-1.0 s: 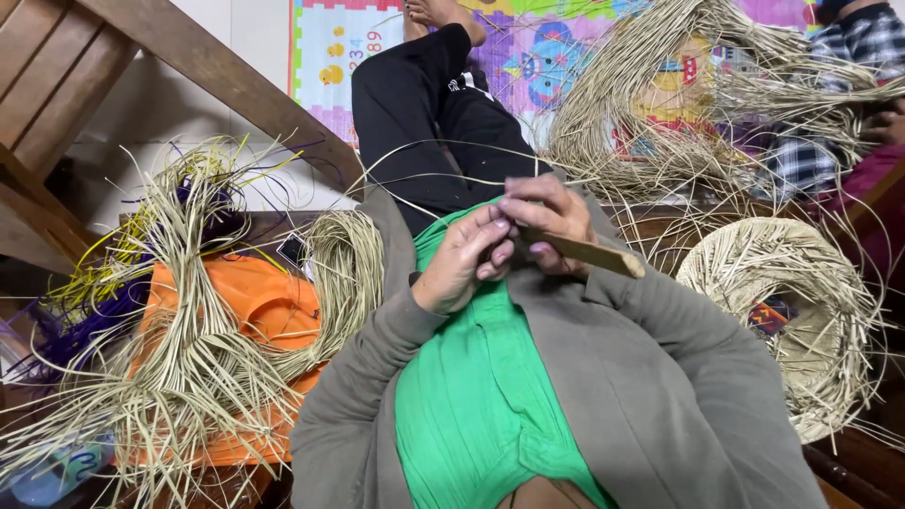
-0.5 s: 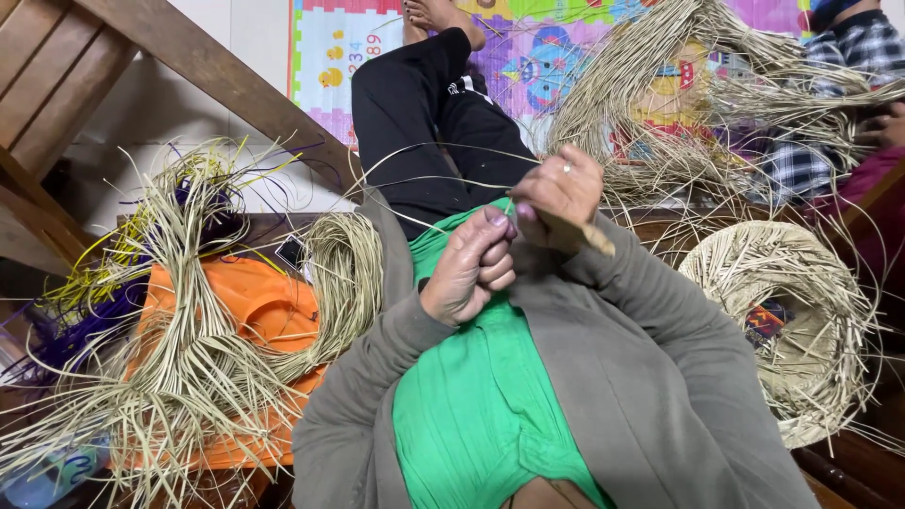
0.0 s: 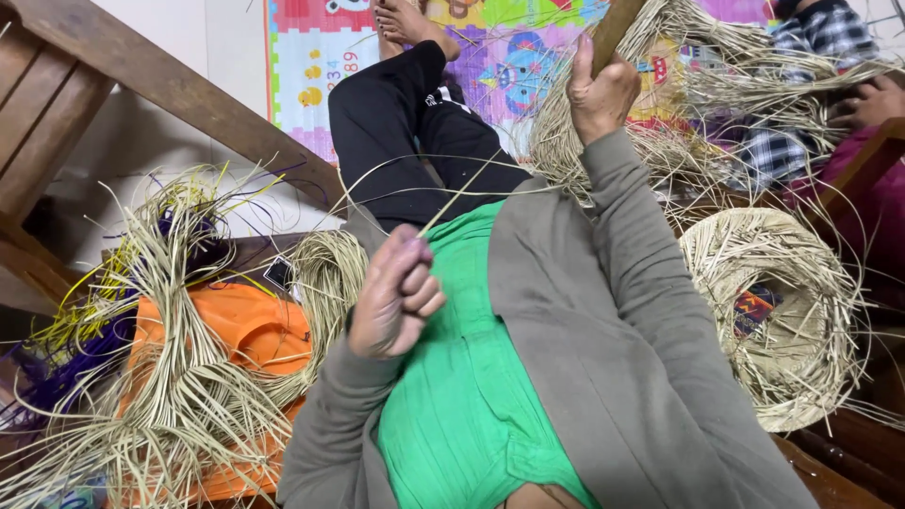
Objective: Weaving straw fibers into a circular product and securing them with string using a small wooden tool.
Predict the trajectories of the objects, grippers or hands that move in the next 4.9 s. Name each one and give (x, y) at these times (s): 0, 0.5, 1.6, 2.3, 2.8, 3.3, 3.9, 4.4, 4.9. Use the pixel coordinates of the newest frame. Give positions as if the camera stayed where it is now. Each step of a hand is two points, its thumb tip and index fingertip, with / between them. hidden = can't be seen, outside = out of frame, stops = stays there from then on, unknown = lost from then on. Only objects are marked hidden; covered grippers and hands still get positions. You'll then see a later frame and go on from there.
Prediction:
flat wooden stick tool: (612, 31) (605, 194) (574, 224) (573, 178) (569, 178) (565, 152) (570, 136) (580, 116) (583, 88)
single straw strand: (460, 192) (337, 210) (505, 205) (523, 202) (520, 203) (506, 209) (512, 201) (515, 197) (506, 186)
left hand: (413, 244)/(419, 256) (130, 294)/(100, 268) (504, 221)/(507, 236) (514, 229)/(517, 229) (509, 231)/(511, 234) (506, 226)/(505, 236) (510, 232)/(507, 242) (506, 240)/(505, 248) (486, 254)/(485, 262)
right hand: (584, 42)/(580, 82) (550, 160)/(541, 168) (518, 200)/(508, 185) (514, 229)/(515, 210) (513, 219)/(523, 213) (506, 200)/(513, 194) (514, 171)/(522, 165) (528, 145)/(539, 141) (530, 113)/(543, 113)

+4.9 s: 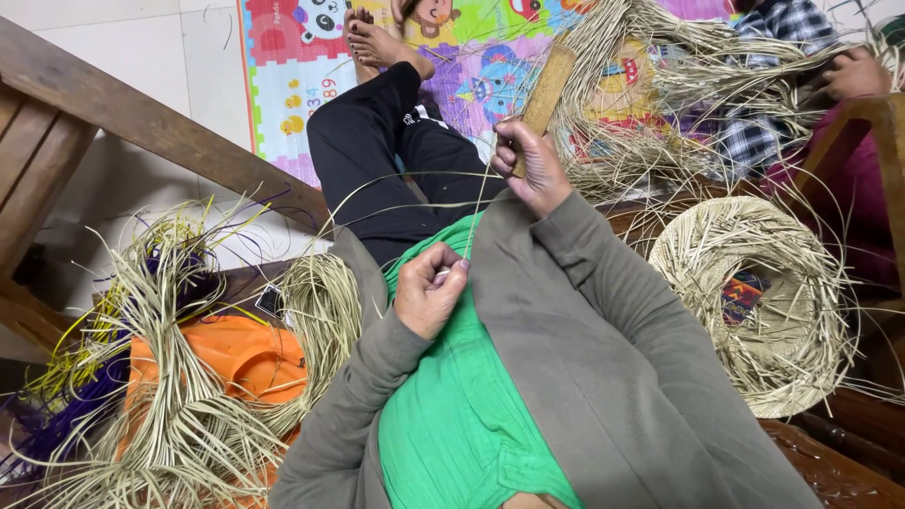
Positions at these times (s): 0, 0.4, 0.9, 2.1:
flat wooden stick tool: (544, 99) (545, 98) hidden (499, 164)
single straw strand: (479, 198) (458, 216) (394, 245) (438, 216)
left hand: (464, 266)/(464, 274) (423, 295)/(426, 303) (250, 374)/(252, 382) (420, 232)/(422, 228)
right hand: (497, 127)/(509, 125) (505, 118)/(513, 121) (549, 111)/(555, 113) (469, 189)/(441, 185)

